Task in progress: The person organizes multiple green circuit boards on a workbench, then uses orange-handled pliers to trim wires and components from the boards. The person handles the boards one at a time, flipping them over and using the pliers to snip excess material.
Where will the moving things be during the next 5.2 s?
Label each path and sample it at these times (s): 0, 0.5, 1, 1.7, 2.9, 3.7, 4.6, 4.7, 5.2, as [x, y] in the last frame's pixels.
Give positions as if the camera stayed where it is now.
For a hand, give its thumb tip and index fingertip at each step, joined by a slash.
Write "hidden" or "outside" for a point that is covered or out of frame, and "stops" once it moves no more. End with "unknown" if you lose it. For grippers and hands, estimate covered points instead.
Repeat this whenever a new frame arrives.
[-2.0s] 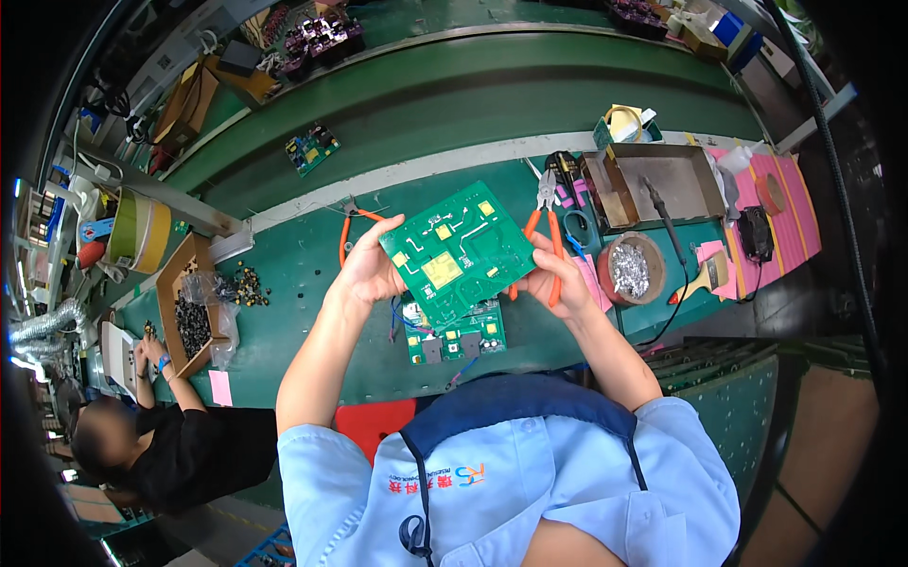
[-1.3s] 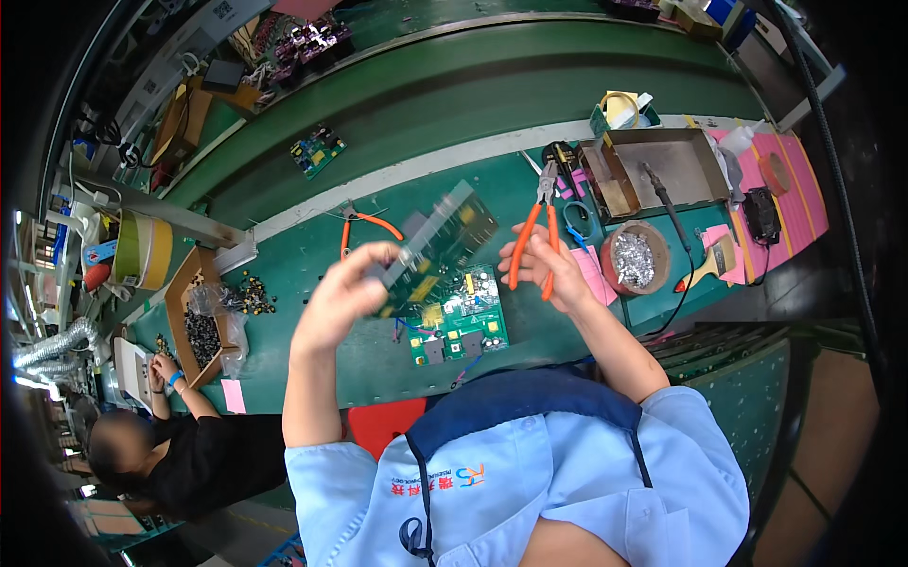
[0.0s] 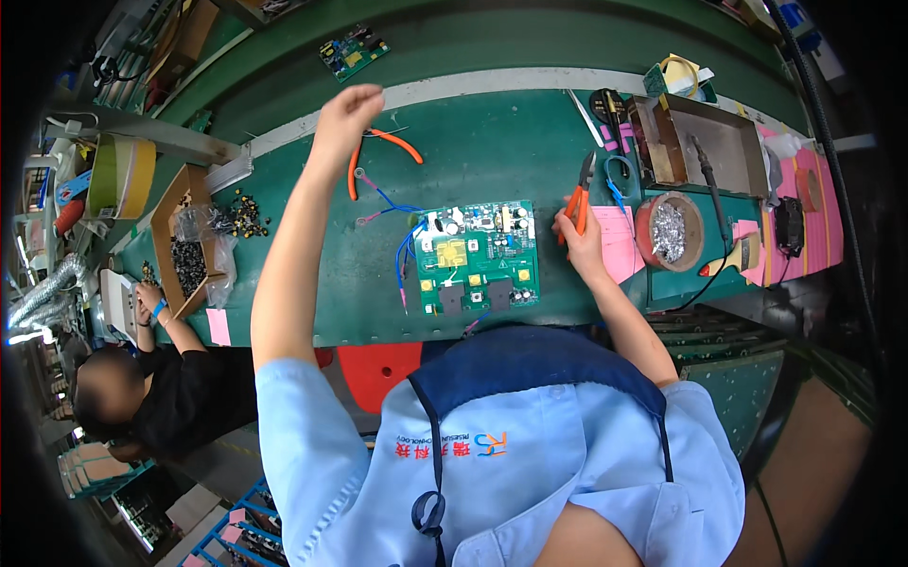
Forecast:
orange-handled cutting pliers: [580, 196] [590, 201] [593, 198] [586, 190] [617, 149] [628, 159] [631, 160] [623, 156] [620, 161]
green circuit board: [353, 51] [353, 51] [373, 41] [367, 35] [507, 151] [520, 158] [527, 153] [526, 163] [519, 170]
left hand: [381, 100]/[379, 94] [361, 68]/[351, 76] [357, 52]/[358, 59] [318, 47]/[333, 50] [402, 120]/[441, 123] [440, 136]/[463, 126] [414, 173]/[432, 120] [426, 174]/[463, 138] [454, 185]/[476, 167]
right hand: [563, 214]/[566, 197] [572, 219]/[572, 203] [573, 218]/[572, 204] [567, 212]/[566, 198] [587, 189]/[576, 151] [601, 200]/[585, 156] [600, 197]/[589, 160] [595, 198]/[582, 163] [587, 211]/[575, 169]

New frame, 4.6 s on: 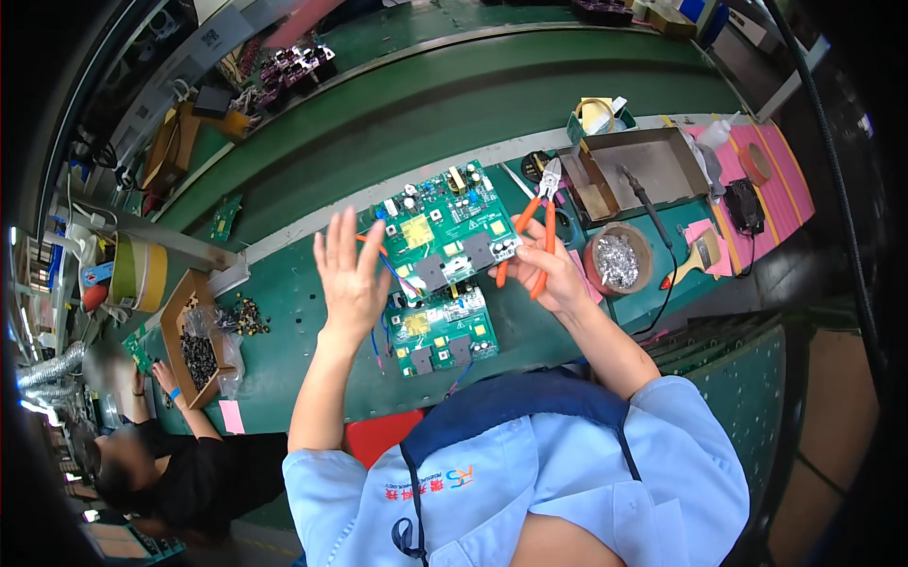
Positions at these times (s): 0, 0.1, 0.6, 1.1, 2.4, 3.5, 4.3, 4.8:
orange-handled cutting pliers: [541, 210] [533, 209] [530, 214] [531, 216] [459, 271] [471, 270] [545, 217] [509, 209]
green circuit board: [444, 231] [444, 239] [438, 246] [394, 221] [379, 233] [388, 223] [408, 227] [410, 239]
left hand: [374, 266]/[376, 222] [383, 265]/[402, 231] [403, 269]/[417, 252] [371, 248]/[379, 238] [358, 255]/[375, 242] [374, 253]/[387, 246] [363, 252]/[381, 234] [362, 261]/[377, 241]
right hand: [522, 249]/[507, 222] [518, 251]/[503, 226] [512, 264]/[497, 232] [524, 251]/[509, 223] [495, 288]/[489, 241] [505, 290]/[496, 250] [549, 232]/[525, 228] [513, 229]/[492, 223]

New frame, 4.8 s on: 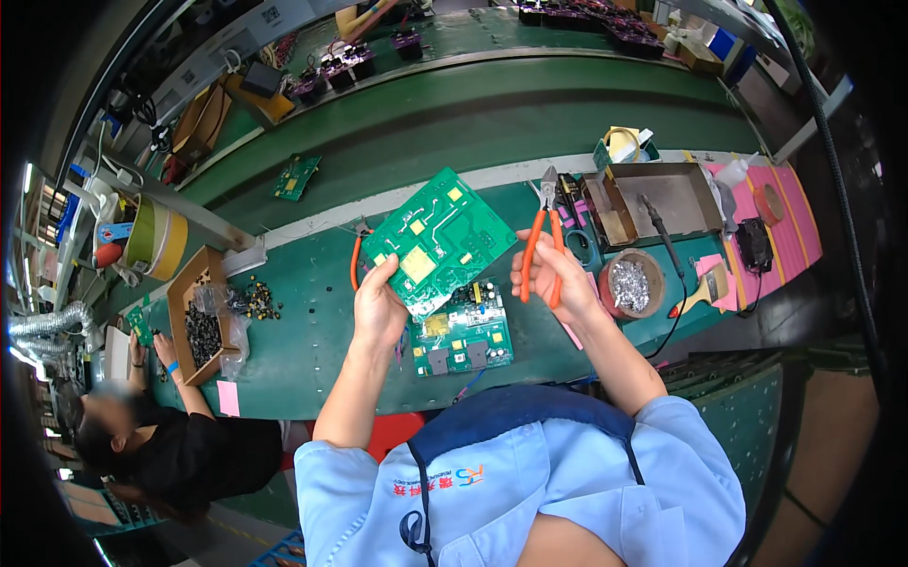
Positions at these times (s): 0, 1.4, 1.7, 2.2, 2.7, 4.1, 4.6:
orange-handled cutting pliers: [545, 221] hidden [509, 251] stops
green circuit board: [440, 241] [432, 256] [441, 261] [461, 327] stops
green circuit board: [295, 177] [295, 177] [295, 177] [295, 177] [295, 177] [340, 162] [275, 169]
left hand: [391, 256]/[408, 239] [393, 269]/[411, 258] [415, 299]/[422, 281] [403, 340]/[407, 305] [339, 211]/[337, 201] [345, 186]/[349, 181] [337, 206]/[343, 189]
right hand: [541, 243]/[520, 235] [506, 260]/[516, 230] [522, 239]/[505, 239] [505, 320]/[504, 292] [507, 329]/[509, 296] [531, 291]/[547, 255] [522, 289]/[531, 233]

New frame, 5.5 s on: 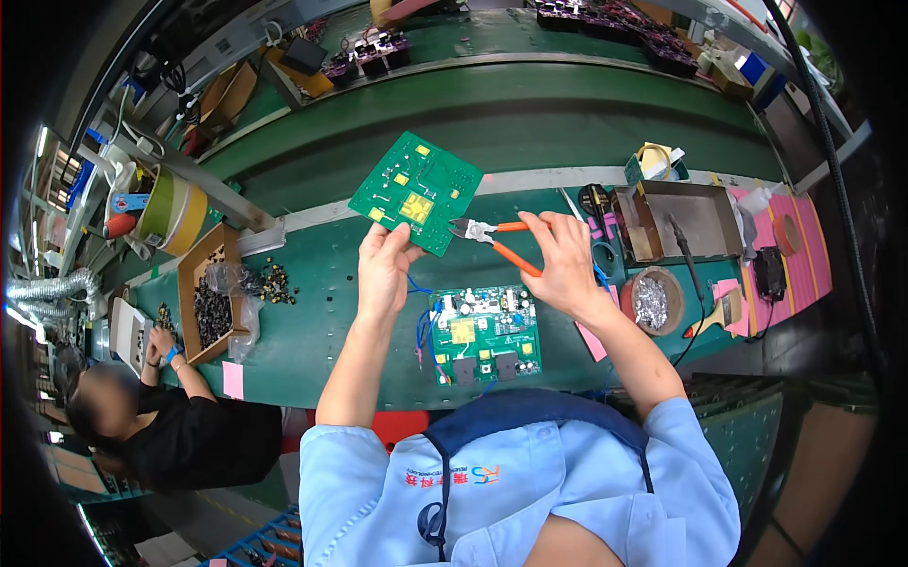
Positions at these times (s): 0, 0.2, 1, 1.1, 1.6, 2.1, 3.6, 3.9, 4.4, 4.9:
orange-handled cutting pliers: [495, 237] [497, 240] [569, 225] [568, 227] [563, 237] [534, 265] hidden hidden hidden hidden
green circuit board: [416, 193] [431, 196] [441, 198] [446, 198] [454, 208] [435, 221] [489, 260] [489, 269] [488, 279] [476, 259]
left hand: [403, 223]/[410, 208] [410, 225]/[419, 210] [425, 227]/[433, 211] [424, 230]/[432, 211] [411, 242]/[415, 211] [401, 251]/[406, 220] [411, 268]/[406, 240] [430, 278]/[434, 256] [466, 278]/[437, 258] [448, 249]/[424, 229]
right hand: [529, 265]/[527, 215] [529, 266]/[527, 221] [574, 235]/[545, 238] [572, 238]/[546, 240] [563, 251]/[543, 250] [534, 288]/[547, 259] [543, 237]/[521, 223] [548, 247]/[528, 227] [549, 269]/[536, 239] [536, 248]/[524, 225]

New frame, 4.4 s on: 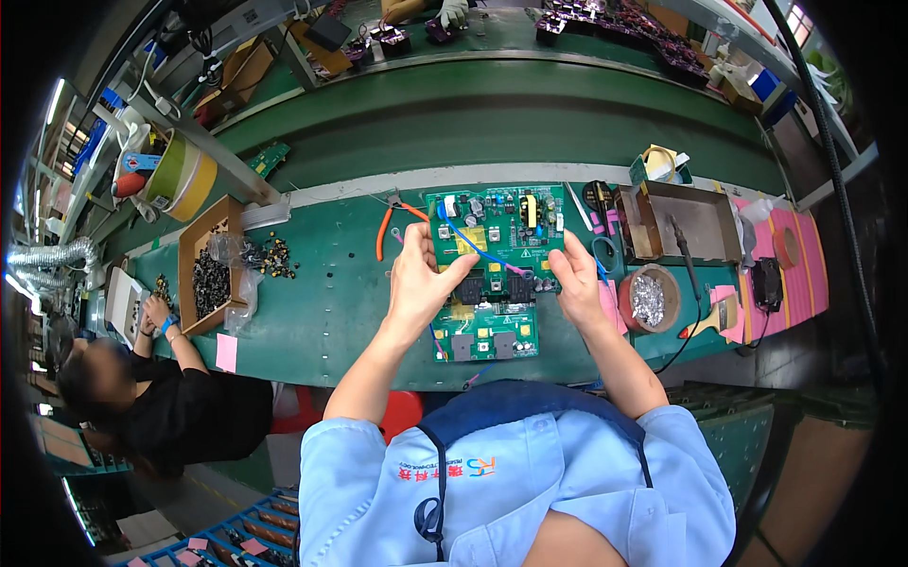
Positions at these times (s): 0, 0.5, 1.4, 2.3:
green circuit board: [497, 242] [490, 223] [495, 211] [487, 315]
left hand: [470, 255]/[443, 235] [454, 227]/[432, 206] [477, 199]/[450, 176] [435, 312]/[425, 289]
right hand: [552, 252]/[541, 223] [541, 231]/[530, 209] [538, 230]/[530, 204] [534, 322]/[548, 272]

